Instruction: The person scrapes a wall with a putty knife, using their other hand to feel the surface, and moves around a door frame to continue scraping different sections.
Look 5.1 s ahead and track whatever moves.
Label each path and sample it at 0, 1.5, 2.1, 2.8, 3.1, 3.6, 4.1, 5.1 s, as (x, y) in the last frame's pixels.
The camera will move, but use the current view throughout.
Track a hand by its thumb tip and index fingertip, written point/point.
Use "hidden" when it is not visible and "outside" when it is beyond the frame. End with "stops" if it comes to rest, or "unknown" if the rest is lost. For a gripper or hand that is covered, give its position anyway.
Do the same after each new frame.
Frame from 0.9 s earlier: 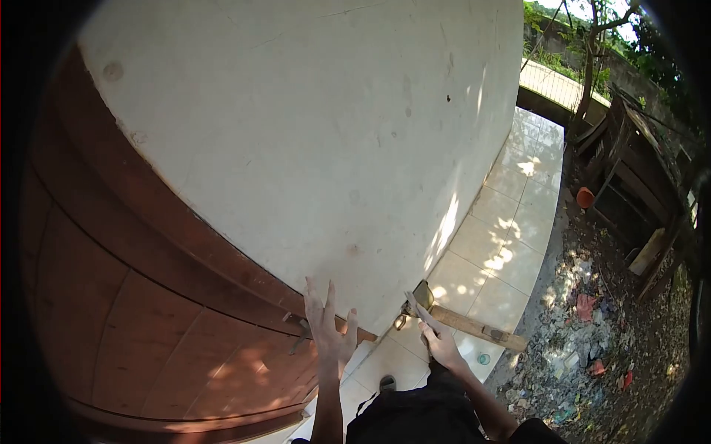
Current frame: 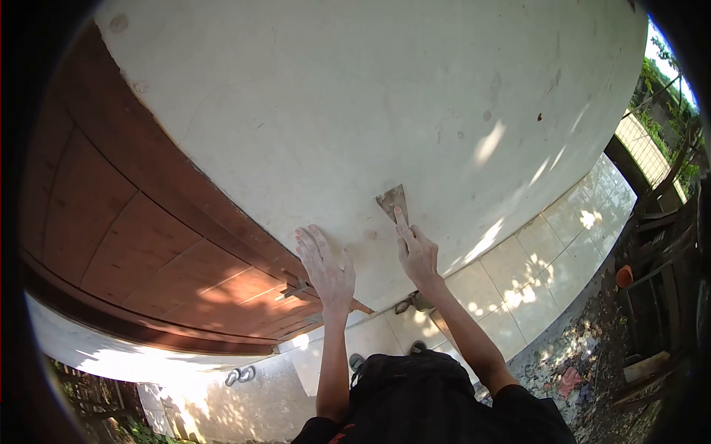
metal putty knife: (398, 212) (475, 206) (478, 188) (495, 180) (507, 173) (534, 159) (543, 159) (551, 148)
left hand: (343, 251)/(310, 226) (363, 245)/(323, 221) (362, 240)/(328, 217) (403, 213)/(358, 194) (435, 189)/(398, 163) (494, 155)/(468, 129) (522, 131)/(502, 106) unknown
right hand: (398, 237)/(398, 211) (471, 213)/(475, 200) (476, 200)/(479, 190) (492, 189)/(495, 181) (505, 182)/(507, 175) (533, 166)/(533, 160) (544, 162)/(541, 160) (549, 158)/(554, 144)

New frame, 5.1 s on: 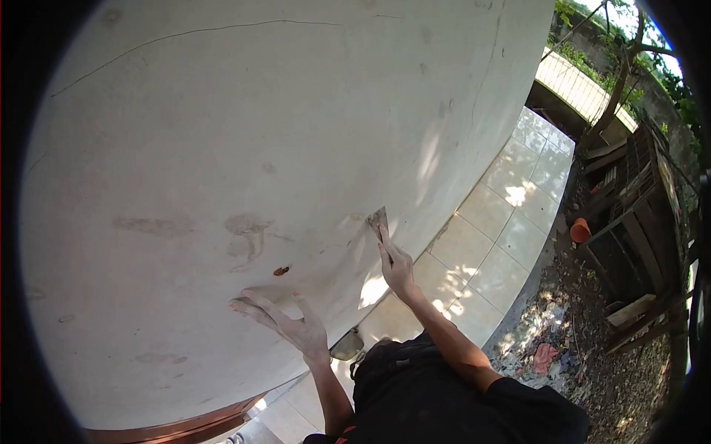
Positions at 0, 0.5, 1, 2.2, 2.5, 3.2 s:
metal putty knife: (381, 230) (382, 212) (382, 221) (387, 215) (380, 209) (375, 207)
right hand: (380, 246)/(384, 223) (385, 235)/(383, 210) (389, 239)/(382, 217) (392, 237)/(387, 214) (390, 236)/(382, 212) (383, 227)/(368, 199)

